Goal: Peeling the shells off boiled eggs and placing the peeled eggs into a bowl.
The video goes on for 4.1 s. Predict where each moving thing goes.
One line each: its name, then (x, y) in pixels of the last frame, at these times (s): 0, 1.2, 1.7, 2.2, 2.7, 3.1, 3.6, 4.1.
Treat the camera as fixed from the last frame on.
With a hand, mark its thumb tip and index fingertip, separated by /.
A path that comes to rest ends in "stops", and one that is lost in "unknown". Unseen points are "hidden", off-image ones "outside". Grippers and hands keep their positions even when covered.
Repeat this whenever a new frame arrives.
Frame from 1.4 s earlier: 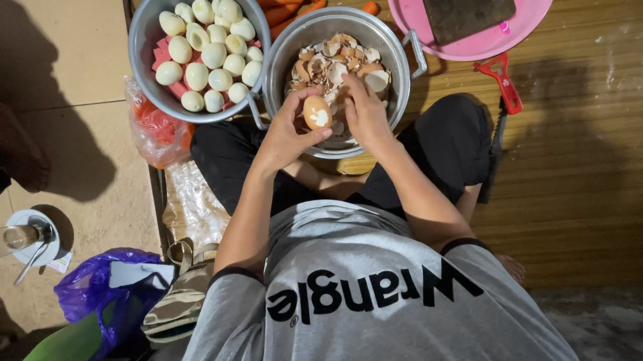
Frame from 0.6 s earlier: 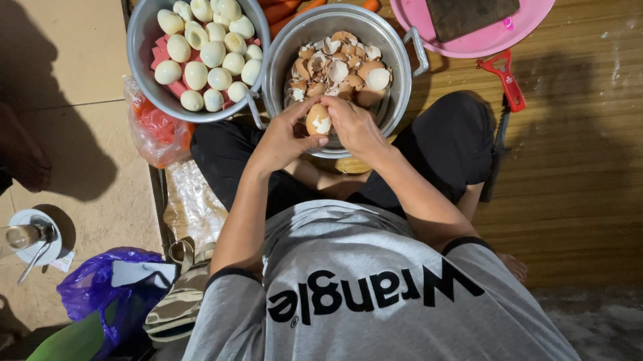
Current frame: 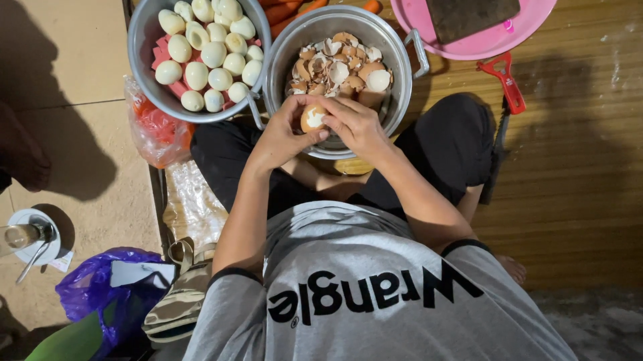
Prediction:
boiled egg with brown shell: (313, 118) (323, 116) (326, 108) stops
left hand: (330, 136)/(320, 99) (333, 138)/(325, 98) (340, 124)/(329, 85) (337, 126)/(323, 86) (338, 125)/(320, 84) (334, 124)/(319, 88) (331, 120)/(321, 95) (328, 120)/(321, 90)
right hand: (320, 118)/(313, 98) (352, 95)/(350, 72) (335, 103)/(330, 85) (333, 105)/(327, 86) (333, 108)/(327, 87) (349, 94)/(339, 87) (337, 103)/(330, 94) (350, 96)/(347, 79)

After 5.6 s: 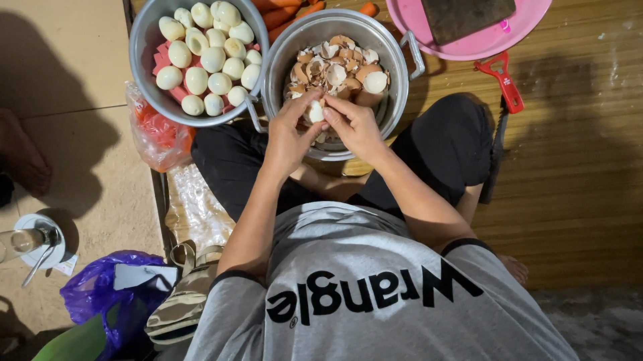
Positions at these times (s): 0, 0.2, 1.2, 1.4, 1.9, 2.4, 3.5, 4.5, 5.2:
boiled egg with brown shell: (315, 111) (315, 113) (313, 111) (314, 111) (314, 113) (309, 112) (306, 119) (304, 123) (310, 128)
left hand: (331, 124)/(322, 90) (330, 125)/(323, 95) (330, 124)/(319, 93) (331, 126)/(322, 94) (325, 127)/(305, 83) (324, 124)/(310, 87) (319, 131)/(312, 94) (314, 134)/(310, 97) (319, 142)/(317, 106)
right hand: (319, 112)/(316, 97) (321, 114)/(316, 97) (320, 114)/(319, 97) (323, 114)/(319, 98) (337, 101)/(332, 93) (324, 113)/(323, 110) (320, 119)/(321, 118) (316, 122)/(319, 123) (324, 124)/(328, 124)

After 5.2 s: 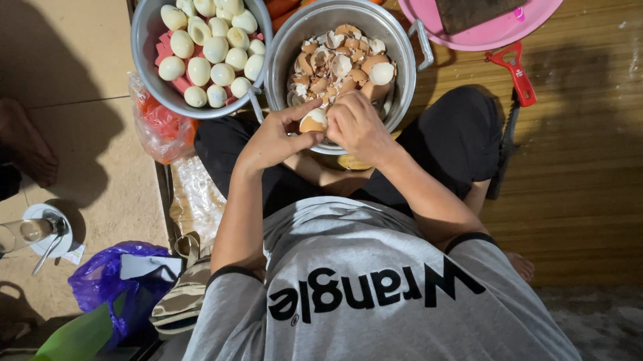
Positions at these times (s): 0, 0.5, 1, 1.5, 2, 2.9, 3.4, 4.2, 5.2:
boiled egg with brown shell: (313, 122) (316, 115) (321, 111) (321, 109) (315, 99) (320, 106) (317, 103) (318, 107) (320, 114)
left hand: (323, 137)/(322, 100) (331, 132)/(318, 89) (335, 127)/(322, 87) (331, 124)/(321, 85) (327, 114)/(301, 71) (338, 122)/(324, 84) (328, 114)/(315, 80) (339, 124)/(326, 85) (335, 131)/(325, 94)
right hand: (328, 118)/(333, 118) (324, 114)/(321, 92) (335, 105)/(326, 90) (344, 100)/(331, 91) (335, 102)/(328, 90) (341, 102)/(330, 94) (329, 106)/(327, 90) (327, 109)/(324, 92) (344, 98)/(342, 101)

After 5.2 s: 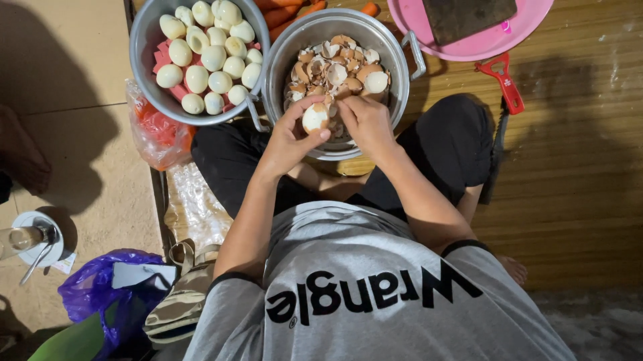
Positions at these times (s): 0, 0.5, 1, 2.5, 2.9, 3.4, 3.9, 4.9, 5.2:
left hand: (332, 135)/(322, 99) (325, 129)/(317, 98) (329, 133)/(321, 99) (330, 128)/(314, 94) (326, 121)/(304, 96) (322, 120)/(299, 96) (322, 118)/(312, 93) (327, 121)/(306, 91) (330, 122)/(308, 89)
right hand: (340, 104)/(339, 106) (317, 120)/(317, 101) (326, 113)/(321, 104) (345, 101)/(341, 97) (321, 116)/(321, 111) (329, 107)/(324, 99) (352, 94)/(352, 100) (337, 104)/(340, 97) (318, 119)/(317, 97)

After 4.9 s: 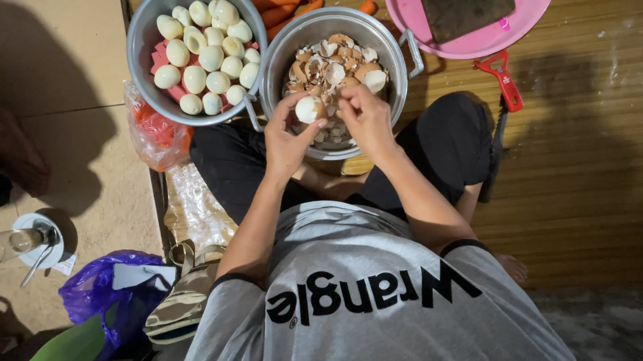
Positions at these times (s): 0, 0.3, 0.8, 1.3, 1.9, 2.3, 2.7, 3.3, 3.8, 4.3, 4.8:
left hand: (327, 121)/(306, 91) (329, 122)/(307, 89) (329, 124)/(318, 98) (331, 122)/(322, 98) (331, 123)/(318, 98) (331, 124)/(320, 100) (331, 128)/(318, 103) (334, 127)/(319, 98) (333, 134)/(316, 103) (332, 134)/(317, 101) (320, 124)/(309, 97)
right hand: (336, 104)/(340, 96) (318, 119)/(316, 97) (322, 120)/(317, 99) (331, 118)/(321, 99) (326, 118)/(319, 96) (333, 118)/(320, 98) (328, 118)/(320, 96) (335, 117)/(319, 100) (327, 119)/(321, 103) (335, 115)/(320, 104) (331, 113)/(324, 108)

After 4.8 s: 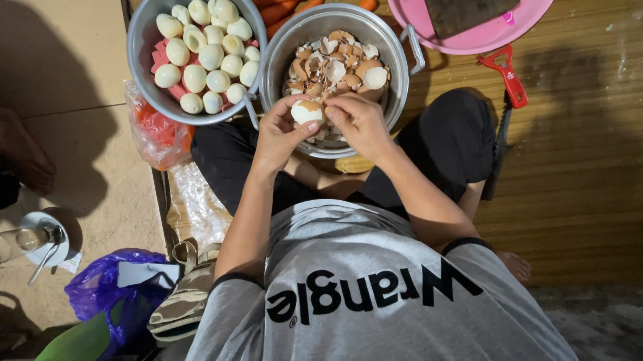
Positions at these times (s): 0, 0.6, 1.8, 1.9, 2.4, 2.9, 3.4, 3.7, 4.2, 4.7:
right hand: (328, 111)/(322, 106) (330, 110)/(322, 105) (327, 110)/(325, 110) (326, 114)/(321, 111) (325, 111)/(325, 110) (323, 112)/(319, 106) (327, 113)/(328, 113) (344, 107)/(342, 93) (316, 117)/(317, 110) (328, 108)/(329, 109)

